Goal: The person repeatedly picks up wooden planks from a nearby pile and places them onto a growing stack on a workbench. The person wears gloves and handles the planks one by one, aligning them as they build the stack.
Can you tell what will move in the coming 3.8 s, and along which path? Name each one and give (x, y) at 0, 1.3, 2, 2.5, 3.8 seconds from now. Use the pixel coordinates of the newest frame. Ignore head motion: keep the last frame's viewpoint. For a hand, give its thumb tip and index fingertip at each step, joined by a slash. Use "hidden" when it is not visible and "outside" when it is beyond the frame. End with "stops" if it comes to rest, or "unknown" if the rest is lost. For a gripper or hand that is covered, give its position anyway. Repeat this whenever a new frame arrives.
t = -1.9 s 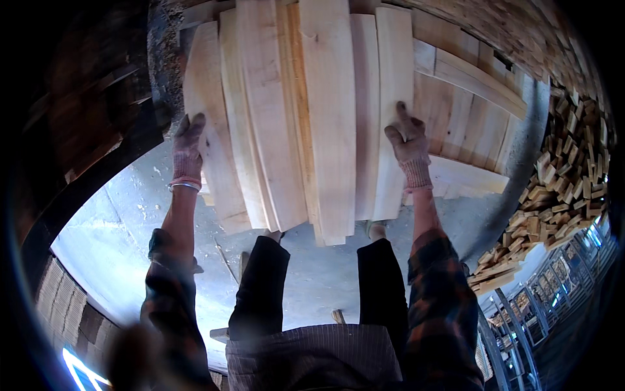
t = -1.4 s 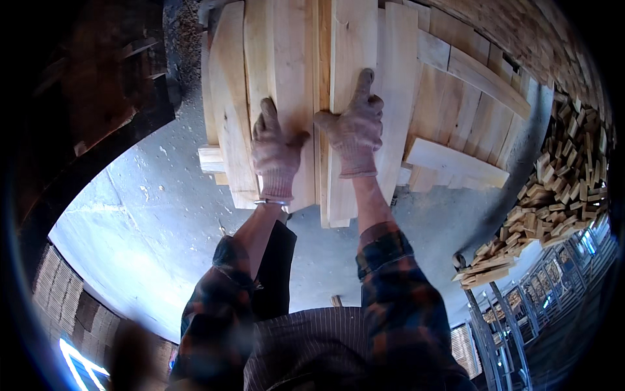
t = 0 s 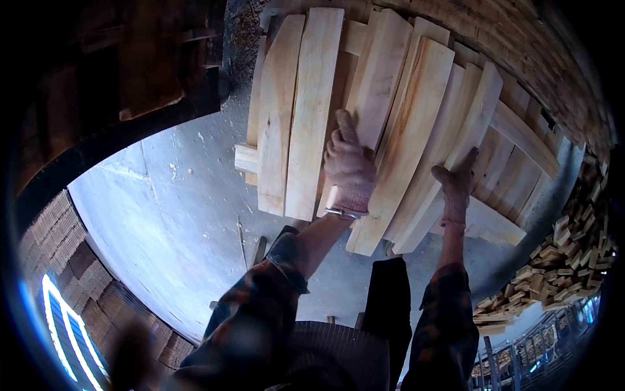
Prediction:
pinkish wooden plank: (371, 106) (271, 66) (254, 89) stops
orange-streaked wooden plank: (410, 142) (410, 142) (410, 142) (401, 167) (324, 54)
light tan wooden plank: (398, 108) (398, 108) (398, 108) (396, 166) (313, 248)
long pale wooden plank: (459, 152) (469, 157) stops
left hand: (377, 153)/(333, 112) (256, 78)/(258, 73) (247, 95)/(245, 90) (305, 200)/(311, 153) (298, 235)/(310, 231)
right hand: (439, 171)/(475, 152) (441, 170)/(474, 151) (390, 154)/(439, 129) (380, 207)/(421, 150) (382, 86)/(347, 51)

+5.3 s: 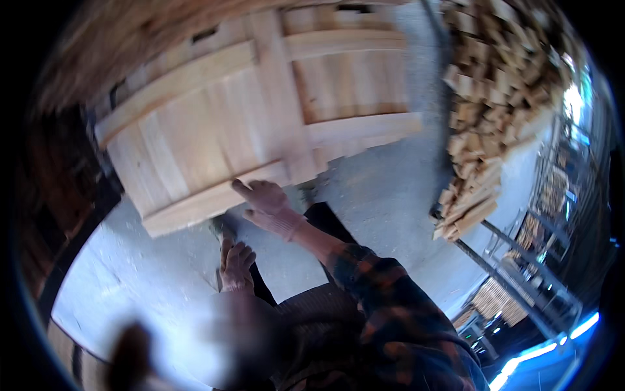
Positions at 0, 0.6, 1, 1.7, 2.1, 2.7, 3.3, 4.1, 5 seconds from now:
light tan wooden plank: (215, 200) (226, 192) stops
small bundle of pale planks: hidden (471, 216) (471, 216) (473, 217) (469, 216) (460, 229) (461, 274) (405, 237) (400, 93)
left hand: (230, 250)/(229, 239) (385, 225)/(369, 195) (484, 216)/(479, 199) (468, 228)/(473, 207) (459, 225)/(460, 207) (455, 236)/(446, 220) (464, 305)/(442, 292) (406, 223)/(394, 223) (327, 126)/(309, 111)
right hand: (247, 215)/(238, 186) (410, 261)/(416, 255) (469, 233)/(467, 238) (463, 223)/(458, 222) (459, 225)/(454, 223) (448, 244)/(439, 240) (467, 291)/(454, 284) (407, 219)/(395, 218) (400, 105)/(410, 95)

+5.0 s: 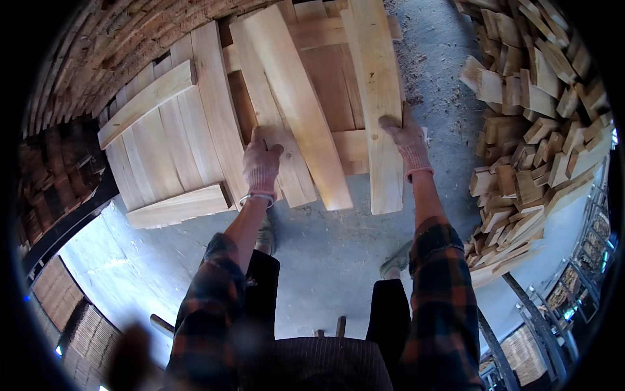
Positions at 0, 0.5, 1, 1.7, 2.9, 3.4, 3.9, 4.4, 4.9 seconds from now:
small bundle of pale planks: (379, 103) (380, 96) (348, 84) (299, 70) (328, 69) (346, 64) (346, 64) hidden hidden
narrow pale wooden plank: (269, 112) (266, 101) (245, 96) (245, 96) (245, 96) (245, 96) (245, 96) hidden hidden
left hand: (278, 148)/(260, 131) (316, 130)/(290, 102) (246, 143)/(205, 130) (254, 145)/(215, 127) (254, 145)/(219, 122) (242, 148)/(208, 129) (237, 150)/(202, 135) (252, 210)/(247, 188) (426, 258)/(418, 233)
right hand: (379, 121)/(403, 107) (384, 126)/(394, 101) (357, 104)/(357, 96) (303, 100)/(329, 52) (312, 108)/(329, 63) (396, 80)/(400, 56) (392, 67)/(401, 54) (360, 289)/(367, 271) (455, 287)/(466, 287)

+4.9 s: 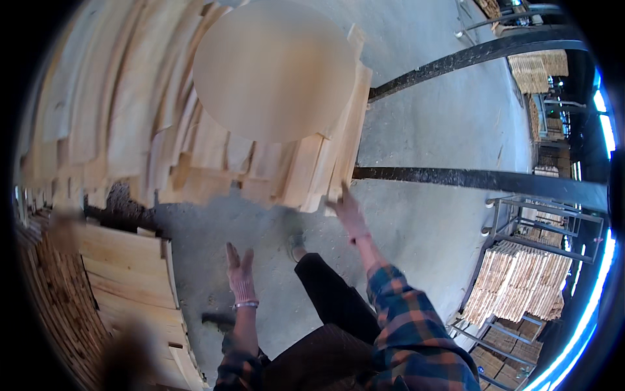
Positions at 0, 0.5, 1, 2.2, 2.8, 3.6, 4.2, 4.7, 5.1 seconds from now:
thick bundle of wooden planks: (327, 147) (327, 147) (321, 140) (332, 143) (328, 153) (331, 317) (274, 315) (264, 317) (155, 355)
left hand: (246, 251)/(228, 244) (250, 213)/(245, 206) (273, 202)/(264, 201) (321, 188)/(300, 180) (308, 205)/(289, 179) (323, 359)/(315, 343) (243, 322)/(253, 317) (254, 343)/(227, 328) (173, 382)/(160, 372)
right hand: (325, 204)/(344, 180) (333, 148)/(355, 130) (341, 191)/(341, 189) (351, 188)/(343, 190) (346, 196)/(338, 199) (373, 325)/(364, 315) (264, 299)/(277, 287) (252, 331)/(251, 310) (158, 377)/(145, 347)

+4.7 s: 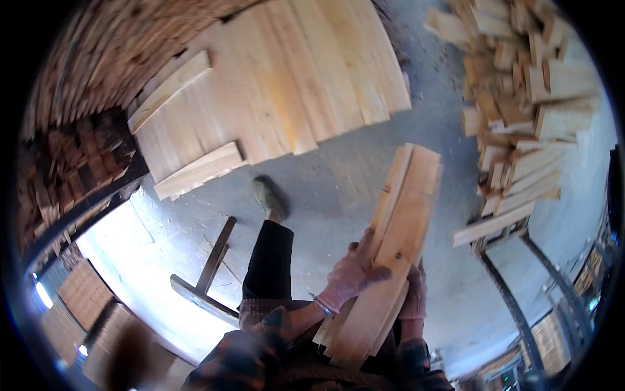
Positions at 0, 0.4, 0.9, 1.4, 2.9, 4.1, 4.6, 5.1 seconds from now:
thick bundle of wooden planks: (386, 254) (198, 143) (165, 133) (165, 124) (168, 120) (170, 121) (167, 119) (160, 125)
whitish wooden plank: hidden hidden (179, 128) (206, 102) (352, 145) (279, 16) (279, 8) (279, 8)
yellowish wooden plank: hidden hidden hidden (229, 115) (229, 115) (229, 115) (235, 103) (271, 102)
left hand: (384, 271)/(360, 227) (212, 186)/(199, 152) (175, 150)/(173, 150) (184, 142)/(163, 154) (183, 143)/(159, 150) (184, 151)/(164, 160) (188, 145)/(163, 150) (182, 144)/(161, 151)
right hand: (409, 265)/(406, 245) (222, 166)/(265, 121) (183, 153)/(172, 132) (220, 110)/(215, 81) (331, 143)/(358, 130) (290, 10)/(271, 10) (215, 100)/(217, 67) (283, 110)/(257, 90)

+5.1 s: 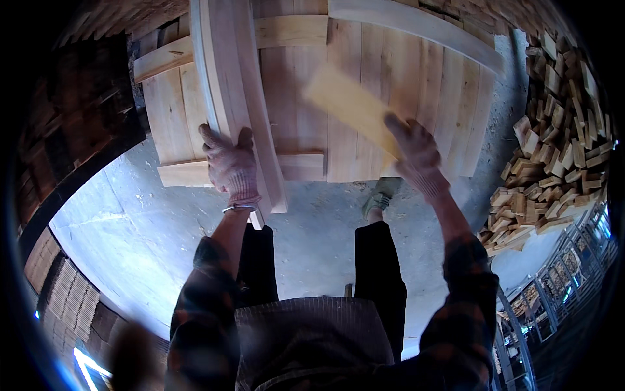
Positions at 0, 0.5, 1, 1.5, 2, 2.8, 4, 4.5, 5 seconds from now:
thick bundle of wooden planks: (232, 98) (239, 97) (246, 96) (206, 113) (180, 126) (161, 131) (160, 122) (161, 122) (161, 116)
yellowish wooden plank: (376, 122) (403, 166) (409, 165) (400, 162) stops
pale wooden plank: hidden hidden hidden (217, 104) (239, 105) (252, 95) stops
cream wooden plank: hidden hidden hidden hidden (245, 99) (258, 90) (335, 96) (329, 94) (279, 92)
left hand: (248, 131)/(204, 130) (241, 126)/(194, 124) (252, 126)/(211, 126) (222, 138)/(190, 127) (195, 149)/(184, 133) (171, 146)/(164, 140) (222, 126)/(194, 104) (170, 134)/(157, 130) (159, 113)/(161, 117)
right hand: (399, 148)/(388, 116) (402, 162)/(387, 145) (405, 158)/(395, 142) (242, 118)/(276, 70) (266, 105)/(295, 58) (259, 119)/(282, 70) (322, 127)/(353, 82) (313, 130)/(341, 85) (264, 128)/(295, 81)

